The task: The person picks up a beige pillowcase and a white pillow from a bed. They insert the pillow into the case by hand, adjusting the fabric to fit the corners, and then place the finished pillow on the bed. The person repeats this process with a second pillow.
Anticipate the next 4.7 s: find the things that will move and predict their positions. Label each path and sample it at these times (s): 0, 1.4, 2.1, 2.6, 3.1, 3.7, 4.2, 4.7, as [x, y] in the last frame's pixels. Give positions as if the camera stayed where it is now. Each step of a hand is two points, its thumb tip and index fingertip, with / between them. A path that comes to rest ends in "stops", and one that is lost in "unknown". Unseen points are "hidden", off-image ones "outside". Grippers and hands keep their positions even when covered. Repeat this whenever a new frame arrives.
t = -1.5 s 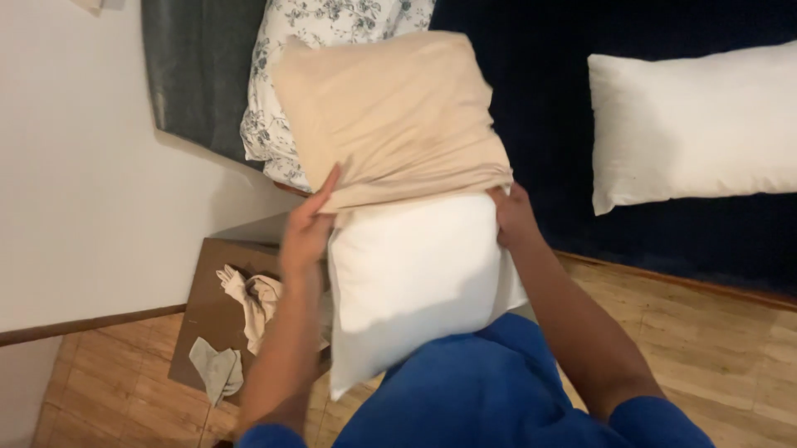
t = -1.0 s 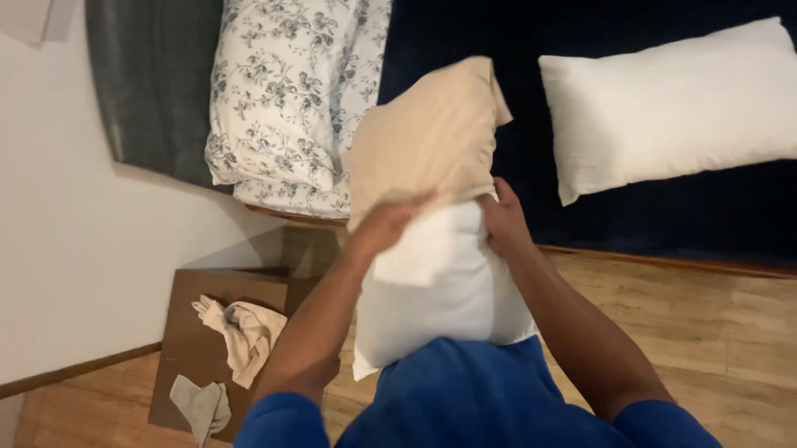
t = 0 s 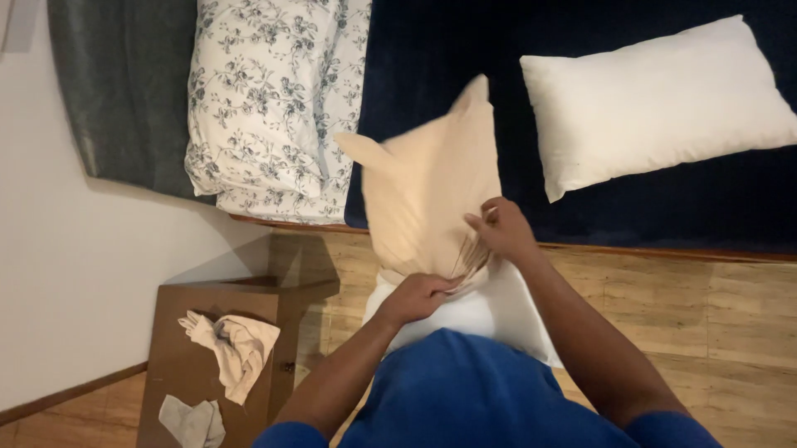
white pillow: [473, 301] [452, 304] [462, 288] [466, 288] [460, 291] [430, 275] [439, 280] [448, 286]
beige pillowcase: [432, 187] [453, 191] [448, 163] [457, 140] [476, 121] [459, 157] [473, 170] [487, 179]
left hand: [451, 294]/[461, 288] [453, 273]/[461, 258] [441, 218]/[445, 200] [462, 229]/[466, 212] [428, 172]/[433, 168] [443, 182]/[452, 154] [453, 204]/[456, 181] [461, 232]/[471, 218]
right hand: [467, 218]/[482, 210] [468, 280]/[476, 280] [515, 167]/[519, 163] [422, 174]/[424, 161] [411, 170]/[412, 166] [468, 60]/[471, 73] [518, 140]/[526, 144] [522, 154]/[525, 148]

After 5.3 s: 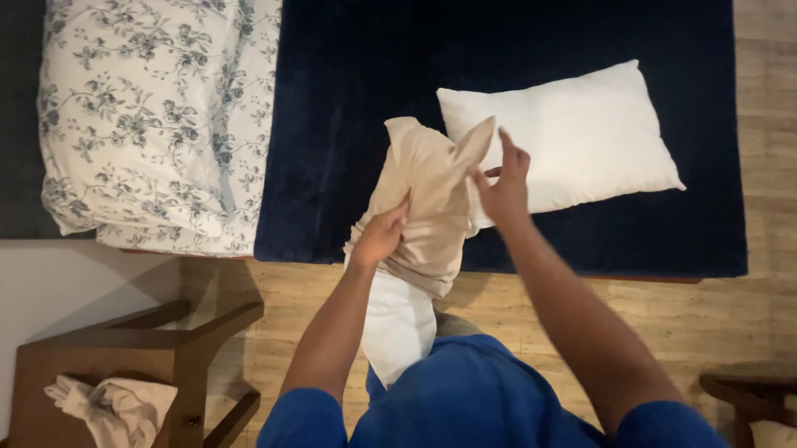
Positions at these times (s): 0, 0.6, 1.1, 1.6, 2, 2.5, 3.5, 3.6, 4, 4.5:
white pillow: [398, 305] [399, 307] [399, 295] [401, 299] [403, 306] [412, 317] [393, 314] [389, 314] [394, 312] [406, 328]
beige pillowcase: [423, 199] [419, 207] [402, 173] [386, 170] [374, 167] [391, 180] [355, 201] [356, 203] [353, 210] [331, 223]
left hand: [403, 217]/[411, 196] [387, 239]/[396, 233] [384, 260]/[381, 222] [383, 273]/[389, 254] [396, 302]/[380, 273] [388, 297]/[394, 297] [354, 311]/[354, 307] [350, 300]/[342, 268] [360, 309]/[367, 292] [377, 330]/[391, 313]
right hand: [471, 170]/[502, 132] [454, 163]/[459, 157] [418, 281]/[415, 256] [412, 262]/[406, 246] [390, 258]/[385, 257] [378, 266]/[378, 266] [380, 280]/[384, 281] [385, 291]/[384, 283] [407, 272]/[407, 273] [429, 286]/[425, 278]

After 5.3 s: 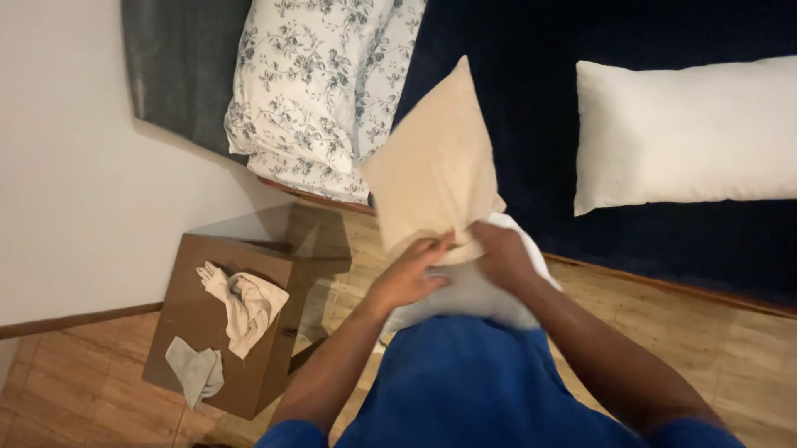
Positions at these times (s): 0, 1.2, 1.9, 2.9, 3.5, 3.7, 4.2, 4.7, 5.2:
white pillow: [463, 289] [469, 272] [461, 267] [459, 280] [456, 271] [456, 259] [392, 114] [428, 88] [405, 94]
beige pillowcase: [433, 172] [452, 129] [436, 163] [453, 183] [446, 185] [446, 176] [461, 197] [443, 204] [418, 213]
left hand: [451, 283]/[455, 244] [451, 249]/[439, 190] [422, 256]/[415, 209] [399, 277]/[413, 265] [370, 261]/[379, 243] [357, 260]/[360, 255] [361, 218]/[367, 217] [413, 177]/[439, 150] [427, 174]/[450, 124]
right hand: [480, 250]/[469, 234] [473, 198]/[469, 192] [484, 207]/[468, 189] [507, 233]/[490, 220] [520, 249]/[515, 239] [526, 223]/[525, 213] [517, 101]/[512, 89] [562, 90]/[560, 65] [501, 177]/[495, 168]

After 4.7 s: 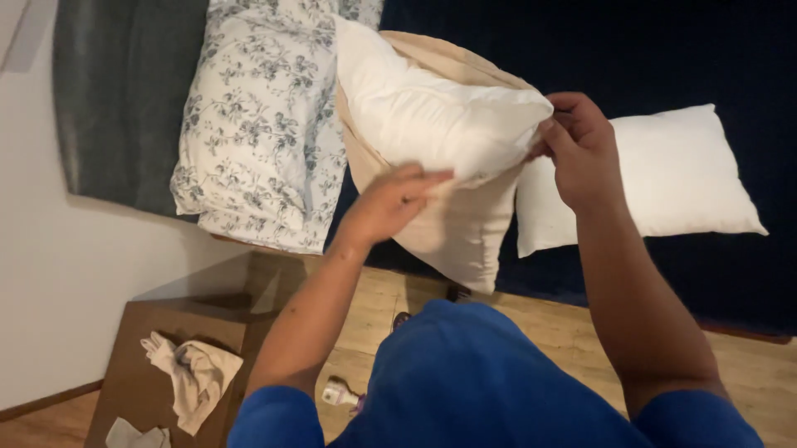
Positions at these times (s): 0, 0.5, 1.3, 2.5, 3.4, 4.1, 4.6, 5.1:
white pillow: [436, 122] [422, 120] [457, 105] [424, 107] hidden hidden hidden hidden
beige pillowcase: [451, 221] [433, 221] [436, 179] [404, 180] [482, 155] [534, 196] [498, 178] [478, 172]
left hand: [424, 197]/[447, 171] [441, 185]/[462, 140] [330, 165]/[343, 140] [287, 106]/[265, 50] [379, 262]/[383, 234] [397, 262]/[406, 225] [397, 115]/[398, 127] [392, 221]/[396, 198]
right hand: [546, 123]/[543, 104] [504, 189]/[498, 182] [598, 101]/[592, 103] [479, 142]/[460, 132] [633, 171]/[624, 176] [619, 220]/[656, 186] [623, 203]/[635, 197] [525, 271]/[530, 273]

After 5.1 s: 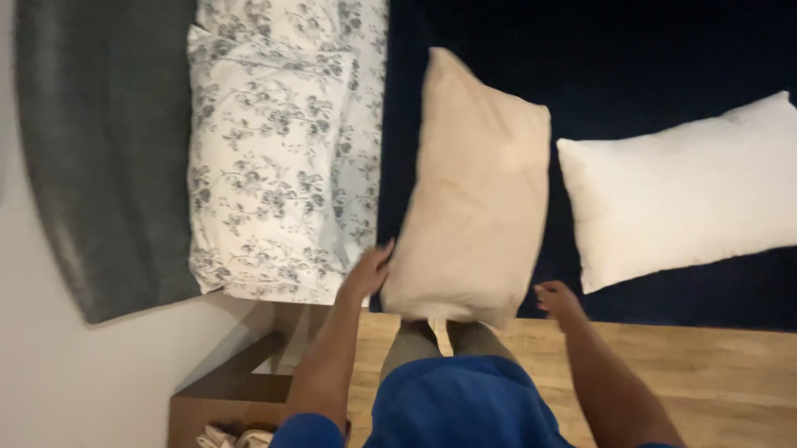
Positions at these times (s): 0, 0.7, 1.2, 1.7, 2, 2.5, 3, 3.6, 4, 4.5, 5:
beige pillowcase: [473, 199] [491, 205] [416, 5] [400, 131] stops
white pillow: [687, 195] [687, 195] [687, 195] [687, 195] [687, 195] [687, 195] [700, 229] [480, 279] [452, 286] stops
beige pillowcase: [237, 438] [237, 438] [237, 438] [237, 438] [237, 438] [237, 438] [237, 438] [237, 438] [237, 438] outside outside
left hand: [392, 263]/[392, 238] [430, 269]/[429, 250] [337, 38]/[326, 10] [331, 102]/[329, 74] [364, 188]/[363, 166] [416, 300]/[413, 277] [495, 366]/[488, 338] [496, 395]/[474, 371] [359, 428]/[342, 415] outside outside/[244, 447]
right hand: [536, 286]/[542, 285] [517, 256]/[523, 258] [451, 59]/[449, 57] [417, 200]/[420, 199] [480, 267]/[483, 266] [613, 276]/[624, 299] [656, 264]/[673, 243] [585, 336]/[579, 315] [460, 356]/[451, 343] [347, 420]/[339, 410] [313, 441]/[305, 422]

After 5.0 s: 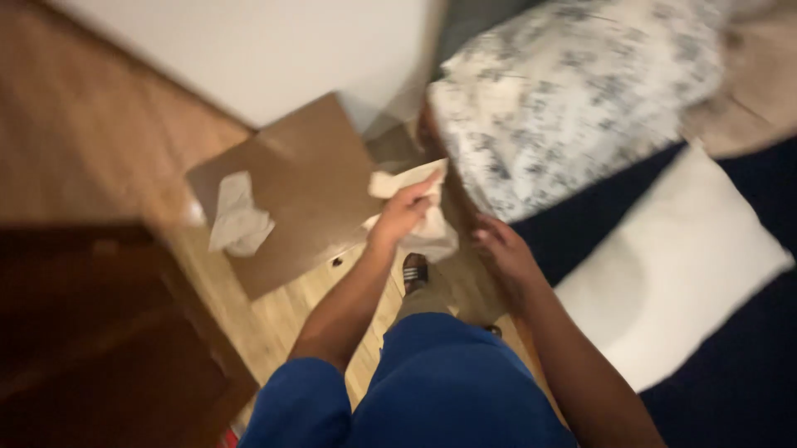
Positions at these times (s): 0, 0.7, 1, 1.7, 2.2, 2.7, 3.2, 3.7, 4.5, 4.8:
beige pillowcase: [417, 214] [564, 308] [565, 312] [618, 369] [618, 361] [636, 368] [602, 305] [568, 232] [548, 258] [510, 266]
left hand: [432, 199]/[434, 178] [620, 328]/[649, 307] [690, 403]/[728, 376] [691, 425]/[742, 419] [693, 410]/[734, 408] [706, 433]/[748, 415] [685, 322]/[731, 314] [589, 236]/[610, 196] [476, 253]/[496, 242] [503, 267]/[514, 245]
right hand: [481, 237]/[482, 217] [671, 350]/[679, 342] [635, 388]/[651, 383] outside outside outside [762, 427]/[789, 412] [784, 371]/outside [694, 365]/[705, 343] [606, 357]/[606, 335]

